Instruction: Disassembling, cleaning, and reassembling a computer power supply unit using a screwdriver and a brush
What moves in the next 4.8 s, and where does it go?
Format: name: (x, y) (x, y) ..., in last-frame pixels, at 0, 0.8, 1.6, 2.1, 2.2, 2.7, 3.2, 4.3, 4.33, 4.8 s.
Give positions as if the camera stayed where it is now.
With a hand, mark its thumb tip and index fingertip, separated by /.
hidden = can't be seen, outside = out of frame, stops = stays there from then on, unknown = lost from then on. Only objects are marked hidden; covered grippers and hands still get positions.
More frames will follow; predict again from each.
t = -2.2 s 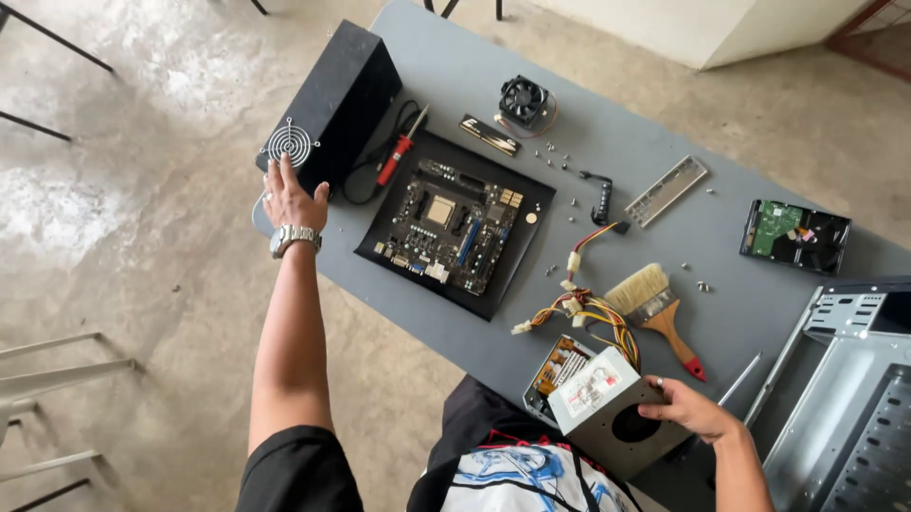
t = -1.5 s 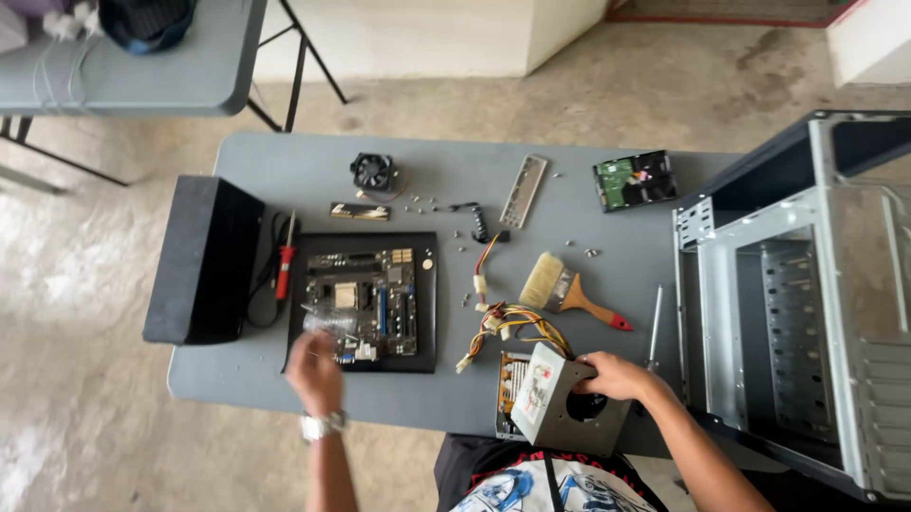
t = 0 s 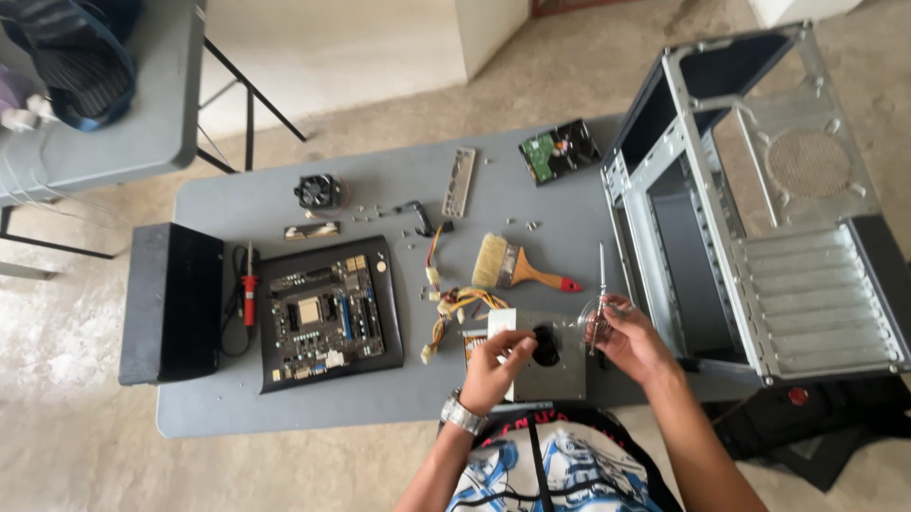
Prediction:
round wire fan grille: (596, 324) (517, 331) (541, 295) (531, 339) (533, 339) (517, 337) (434, 337) (408, 342) (408, 340) (470, 301)
grey metal power supply cover: (541, 356) (541, 356) (522, 352) (531, 352) stops
left hand: (534, 340)/(536, 335) (501, 341)/(497, 344) (469, 332)/(471, 328) (503, 339)/(499, 329) (513, 344)/(507, 335) (507, 345)/(507, 343) (433, 349)/(439, 349) (414, 356)/(395, 337) (416, 354)/(398, 332) (498, 331)/(497, 317)
right hand: (607, 312)/(604, 299) (544, 347)/(541, 332) (572, 312)/(560, 295) (565, 347)/(572, 323) (561, 351)/(569, 323) (550, 335)/(552, 306) (580, 303)/(590, 294) (506, 223)/(505, 218) (505, 227)/(504, 221) (501, 334)/(500, 304)

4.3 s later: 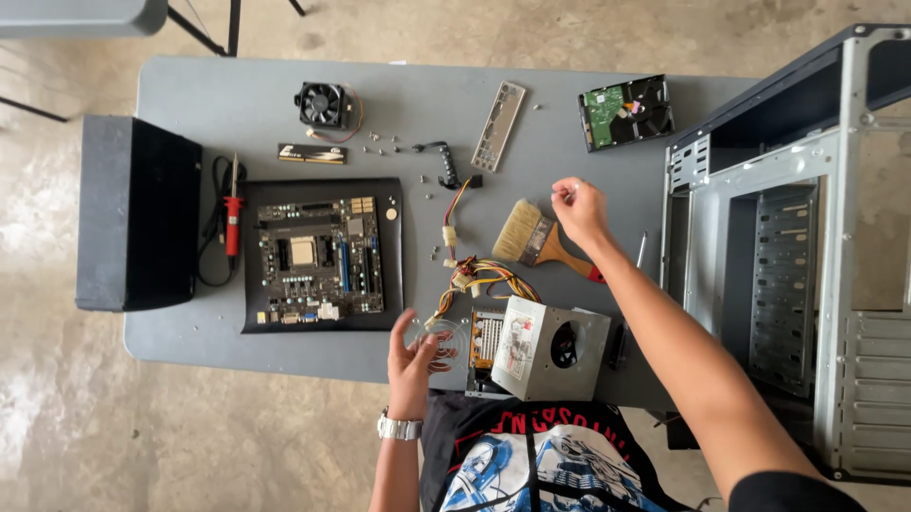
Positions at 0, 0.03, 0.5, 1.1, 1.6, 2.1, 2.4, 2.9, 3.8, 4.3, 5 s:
round wire fan grille: (440, 346) (442, 345) (528, 351) (535, 357) (489, 334) (471, 320) (468, 322) (468, 322) (488, 348) (503, 351) (617, 377)
long screwdriver with dark clear handle: (629, 296) (629, 296) (629, 296) (656, 307) (649, 281) (558, 356) (556, 354) (564, 352) (629, 269) (633, 266) (637, 272)
left hand: (432, 340)/(411, 313) (436, 340)/(417, 309) (555, 361)/(555, 344) (533, 348)/(536, 346) (487, 322)/(489, 322) (465, 308)/(470, 305) (462, 310)/(467, 305) (466, 308)/(468, 306) (490, 331)/(494, 335) (492, 342)/(498, 332) (588, 362)/(607, 357)
right hand: (555, 197)/(555, 190) (555, 203)/(555, 195) (549, 355)/(552, 316) (636, 327)/(650, 319) (639, 325)/(659, 308) (584, 384)/(581, 355) (585, 382)/(581, 352) (592, 378)/(588, 348) (629, 304)/(644, 293) (619, 304)/(644, 294) (590, 397)/(608, 356)

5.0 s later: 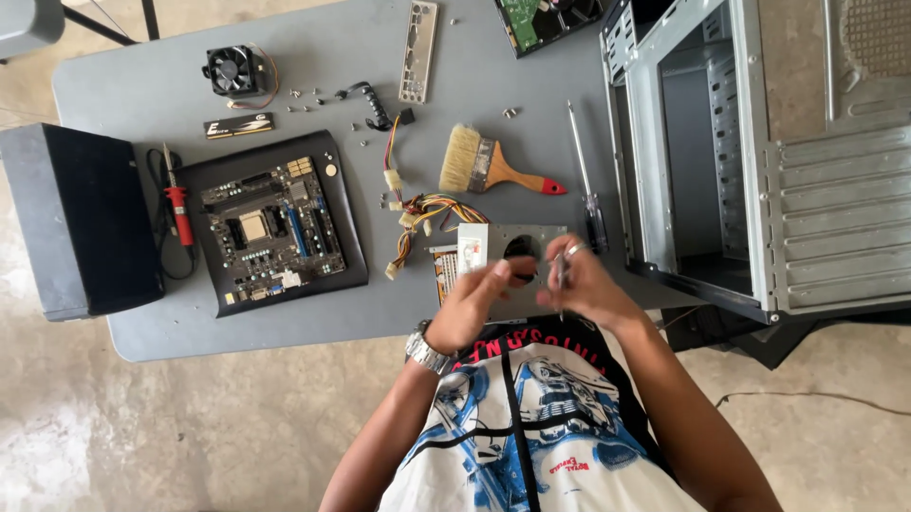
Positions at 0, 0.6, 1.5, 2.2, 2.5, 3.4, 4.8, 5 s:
round wire fan grille: (559, 279) (561, 252) (568, 269) (547, 262) (556, 264) (565, 251) (542, 249) (544, 250)
grey metal power supply cover: (510, 263) (511, 289) (514, 292) (511, 285) (511, 281) (519, 278) (509, 280) (510, 280)
black power supply fan: (521, 256) (523, 284) (511, 275) (519, 262) (528, 262) (528, 274) (513, 276) (514, 277)
left hand: (506, 262)/(533, 256) (454, 270)/(458, 264) (493, 279)/(494, 273) (510, 256)/(520, 244) (512, 268)/(526, 251) (511, 265)/(530, 252) (495, 255)/(496, 256) (500, 260)/(498, 261)
right hand: (535, 303)/(549, 261) (547, 281)/(545, 244) (559, 293)/(549, 253) (525, 287)/(532, 232) (520, 292)/(538, 230) (535, 275)/(562, 221) (512, 275)/(538, 210) (515, 277)/(539, 210)

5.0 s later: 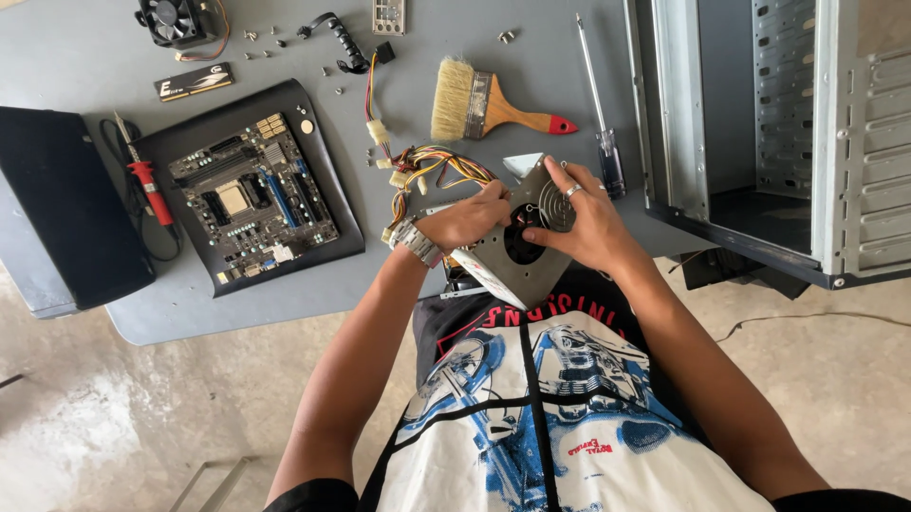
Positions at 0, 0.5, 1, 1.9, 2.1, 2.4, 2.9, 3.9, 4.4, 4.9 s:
round wire fan grille: (557, 205) (556, 207) (552, 208) (550, 215) (549, 216) (548, 216) (548, 215) (519, 238) stops
left hand: (507, 219)/(505, 217) (509, 213)/(515, 211) (502, 205)/(507, 195) (500, 198)/(515, 189) (500, 198)/(515, 193) (495, 203)/(511, 197) (510, 200)/(521, 189) (485, 255)/(508, 210) (502, 200)/(520, 203) (511, 221)/(521, 204)
right hand: (525, 238)/(549, 157) (527, 238)/(551, 158) (521, 242)/(544, 162) (519, 246)/(537, 170) (521, 248)/(535, 169) (518, 249)/(533, 171) (520, 248)/(534, 173) (488, 272)/(512, 202) (488, 257)/(502, 211) (489, 257)/(510, 211)

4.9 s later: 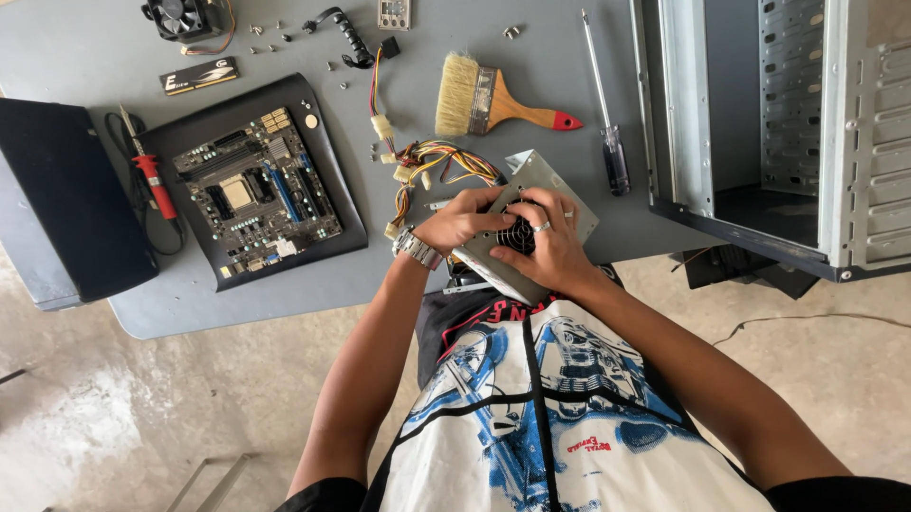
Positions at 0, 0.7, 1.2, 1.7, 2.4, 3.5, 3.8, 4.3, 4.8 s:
round wire fan grille: (518, 232) (525, 228) (522, 228) (520, 231) (520, 232) (531, 235) (531, 236) (532, 235) (537, 231)
long screwdriver with dark clear handle: (604, 104) (604, 104) (604, 103) (603, 151) (622, 271) (603, 272) (609, 259) (599, 263) (588, 273)
black power supply fan: (517, 233) (524, 229) (522, 229) (520, 232) (520, 233) (530, 237) (529, 236) (530, 235) (536, 232)
left hand: (512, 217)/(522, 200) (513, 214)/(522, 204) (511, 213)/(522, 201) (507, 214)/(518, 203) (519, 220)/(531, 219) (528, 222)/(529, 223) (526, 222)/(531, 222) (528, 220)/(526, 220) (535, 218)/(531, 204)
right hand: (490, 252)/(511, 207) (519, 231)/(530, 199) (595, 186)/(631, 153) (619, 226)/(655, 201) (688, 300)/(696, 262) (661, 288)/(665, 262) (673, 321)/(696, 241) (669, 290)/(683, 235) (658, 295)/(663, 260)

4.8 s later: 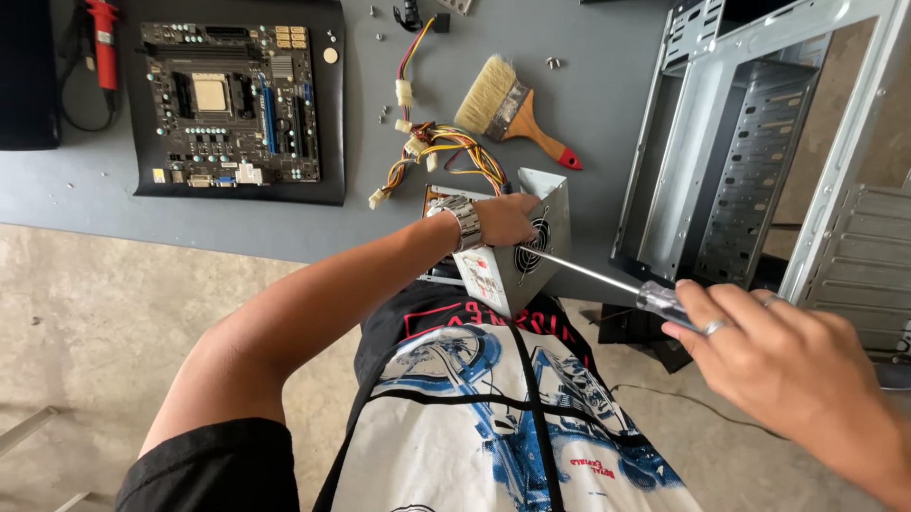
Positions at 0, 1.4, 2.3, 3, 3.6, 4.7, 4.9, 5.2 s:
round wire fan grille: (531, 245) (531, 247) (525, 241) (518, 241) (460, 242) (466, 247) stops
grey metal power supply cover: (520, 245) (523, 243) (525, 241) (516, 252) (472, 256) stops
long screwdriver with dark clear handle: (623, 287) (633, 301) (677, 188) (613, 151) (606, 153) stops
black power supply fan: (530, 246) (529, 249) (525, 243) (518, 241) (460, 244) (466, 249) stops
left hand: (535, 232)/(532, 219) (535, 235)/(539, 219) (543, 223)/(525, 203) (506, 239)/(500, 207) (488, 242)/(472, 229) (501, 247)/(495, 225) stops
right hand: (675, 323)/(693, 293) (659, 339)/(686, 310) (662, 256)/(685, 221) (585, 184)/(597, 165) (508, 227)/(525, 207) stops

